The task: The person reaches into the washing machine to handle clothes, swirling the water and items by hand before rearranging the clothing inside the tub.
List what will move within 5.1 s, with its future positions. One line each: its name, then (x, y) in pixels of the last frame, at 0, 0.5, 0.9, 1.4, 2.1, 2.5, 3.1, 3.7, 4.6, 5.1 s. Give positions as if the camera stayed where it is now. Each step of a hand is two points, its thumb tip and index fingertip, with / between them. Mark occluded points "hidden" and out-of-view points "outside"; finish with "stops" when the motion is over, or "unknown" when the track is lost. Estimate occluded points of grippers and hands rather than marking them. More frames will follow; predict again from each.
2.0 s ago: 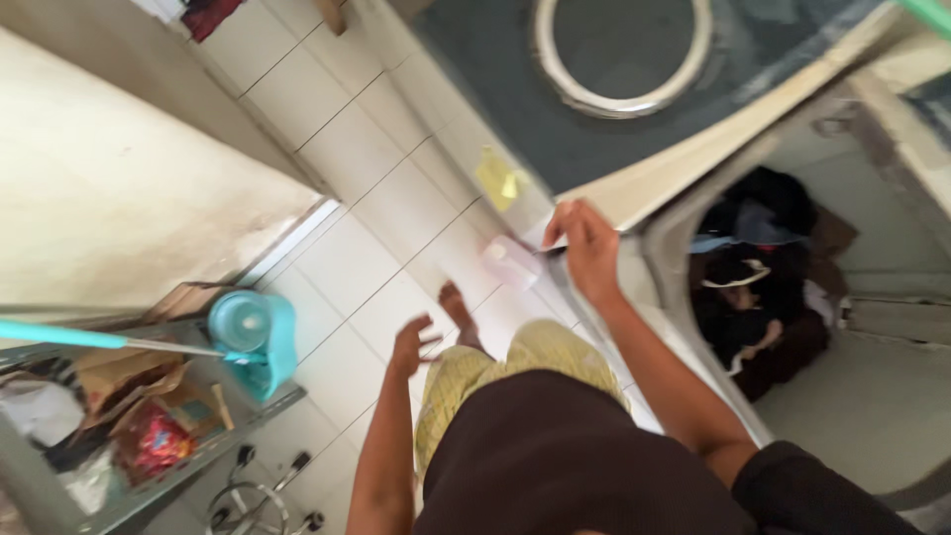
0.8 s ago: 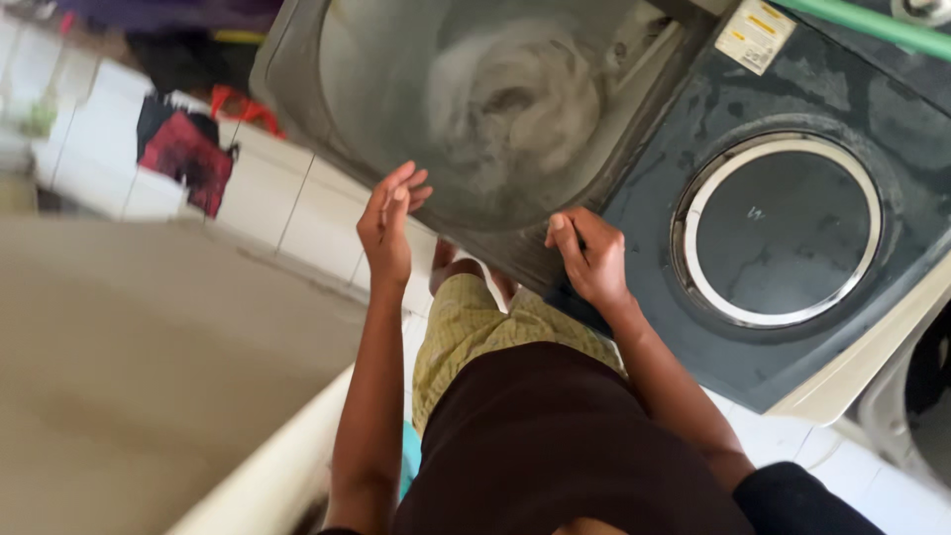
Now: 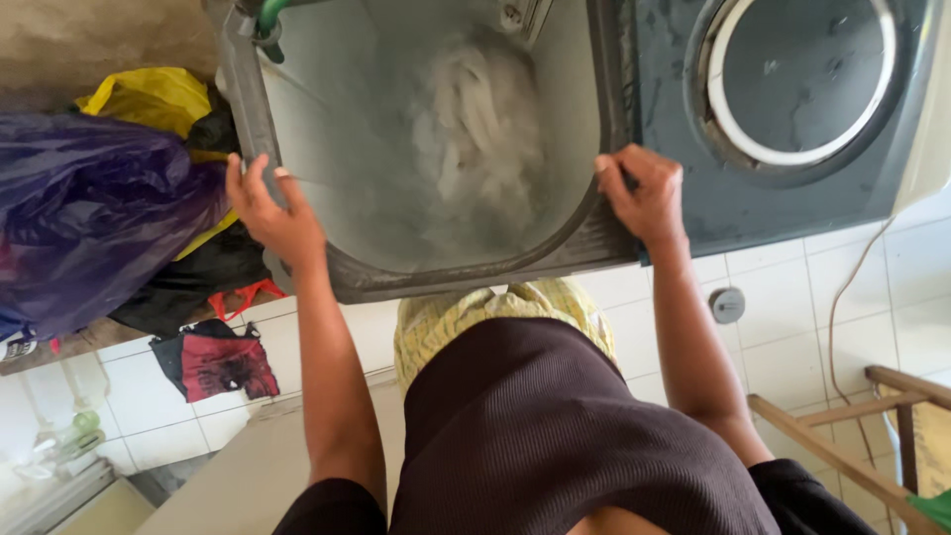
left hand: (278, 172)/(262, 158) (270, 181)/(247, 163) (283, 187)/(261, 166) (408, 106)/(394, 74) (432, 158)/(425, 135) (429, 164)/(424, 141) (428, 166)/(424, 144) (431, 169)/(427, 147) (428, 172)/(424, 150) (425, 175)/(421, 153)
right hand: (601, 155)/(610, 171) (579, 149)/(597, 174) (580, 144)/(607, 181) (512, 113)/(532, 120) (523, 142)/(536, 142) (522, 146)/(533, 146) (523, 154)/(530, 154) (524, 157)/(529, 158) (522, 162)/(526, 161) (519, 162)/(521, 162)

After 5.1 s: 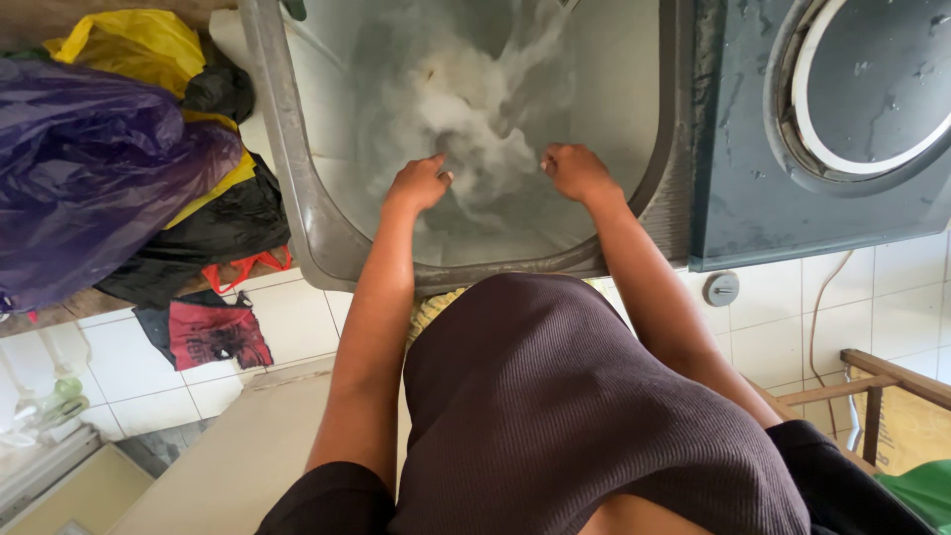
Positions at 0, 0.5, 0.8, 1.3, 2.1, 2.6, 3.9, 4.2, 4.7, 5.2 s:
left hand: (448, 176)/(442, 151) (449, 177)/(443, 152) (448, 178)/(443, 152) (446, 178)/(441, 153) (445, 175)/(441, 150) (389, 179)/(386, 157) (406, 150)/(369, 113) (404, 152)/(380, 116) (430, 148)/(392, 107) (281, 168)/(176, 168)
right hand: (546, 164)/(548, 163) (545, 165)/(546, 163) (546, 166)/(546, 166) (542, 168)/(543, 166) (542, 170)/(540, 169) (489, 182)/(481, 166) (486, 168)/(479, 163) (507, 166)/(499, 155) (511, 191)/(501, 174) (486, 177)/(480, 170)

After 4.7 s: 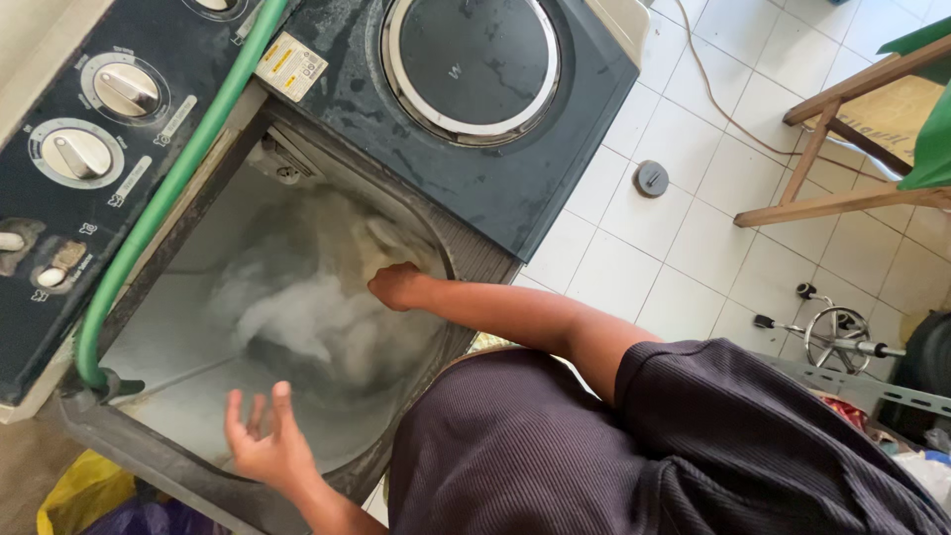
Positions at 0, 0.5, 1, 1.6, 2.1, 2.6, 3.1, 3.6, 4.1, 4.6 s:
left hand: (282, 386)/(235, 394) (225, 495)/outside (231, 487)/outside (226, 483)/(189, 528) (225, 481)/(195, 520) (222, 480)/(195, 519) (224, 482)/(198, 520) stops
right hand: (405, 296)/(389, 293) (390, 299)/(384, 297) (386, 310)/(390, 306) (385, 319)/(388, 316) (382, 324)/(387, 319) (382, 318)/(384, 314) (380, 321)/(382, 318) (385, 318)/(386, 314) stops

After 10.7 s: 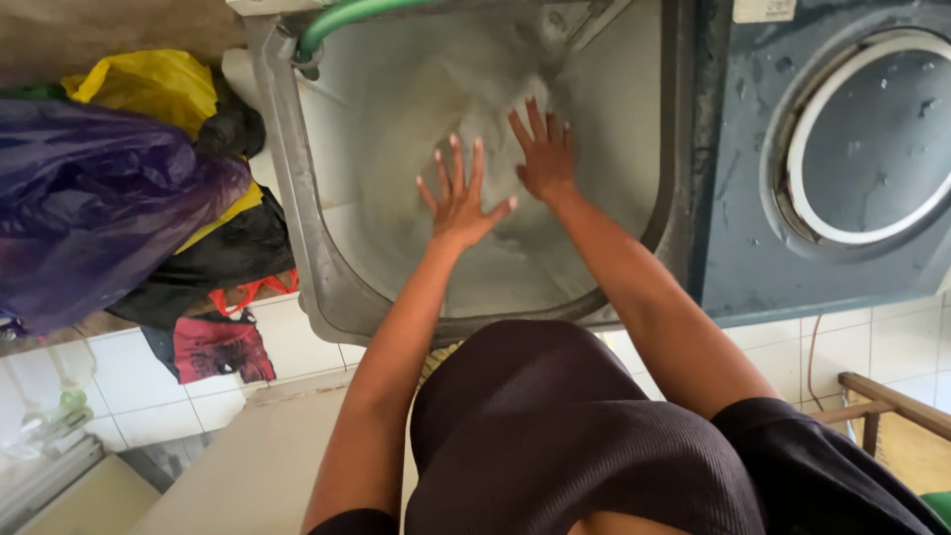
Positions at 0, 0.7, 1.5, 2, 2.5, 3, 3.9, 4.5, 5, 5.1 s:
pile of dark clothes: hidden hidden hidden hidden hidden outside outside outside (872, 158) (848, 153)
beige sock: hidden hidden hidden hidden hidden hidden (725, 166) (725, 166) (725, 166) (729, 140)
left hand: (517, 205)/(477, 143) (500, 230)/(486, 217) (503, 198)/(483, 170) (491, 209)/(466, 174) (735, 291)/(748, 212) (736, 295)/(755, 231) (680, 212)/(642, 154) (597, 260)/(587, 219) (604, 260)/(602, 234) (601, 260)/(603, 235)
right hand: (520, 172)/(513, 114) (528, 180)/(531, 154) (524, 173)/(518, 156) (462, 188)/(452, 152) (808, 363)/(806, 337) (734, 436)/(731, 421) (786, 323)/(795, 299) (706, 251)/(708, 227) (662, 171)/(656, 136) (654, 174)/(638, 142)

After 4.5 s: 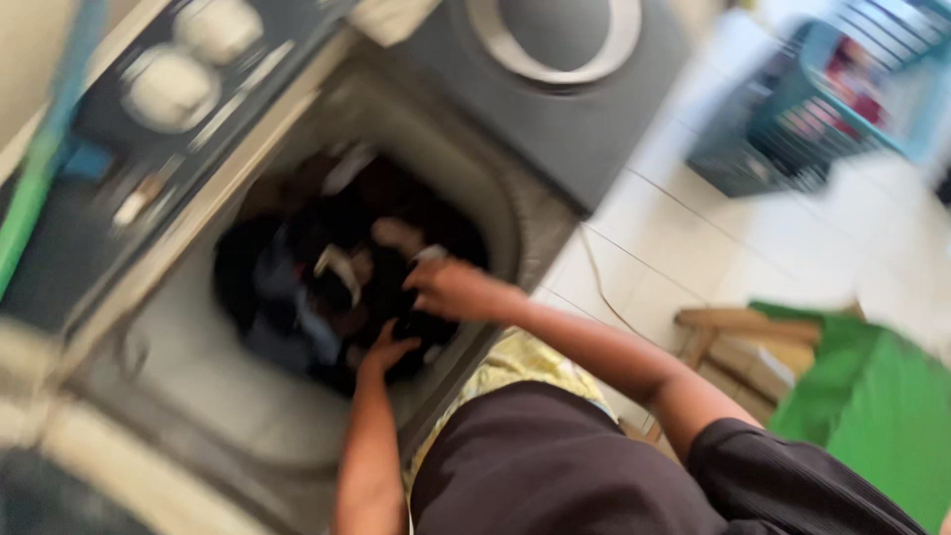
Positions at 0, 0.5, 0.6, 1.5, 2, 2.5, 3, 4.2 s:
pile of dark clothes: (349, 265) (342, 245) (344, 244) (341, 250) (354, 246) (361, 250) (356, 262) (353, 251)
beige sock: (397, 233) (397, 233) (391, 209) (432, 248) (450, 230) (449, 231) (449, 231) (437, 237)
left hand: (424, 339)/(403, 311) (441, 328)/(432, 306) (441, 329)/(435, 305) (446, 317)/(422, 273) (458, 319)/(448, 291) (411, 294)/(396, 276) (354, 296)/(336, 287) (401, 290)/(388, 271)
right hand: (423, 305)/(410, 287) (403, 246)/(371, 232) (406, 249)/(369, 243) (465, 224)/(458, 222) (471, 279)/(431, 233) (457, 283)/(457, 284) (454, 300)/(447, 291) (440, 235)/(424, 221)

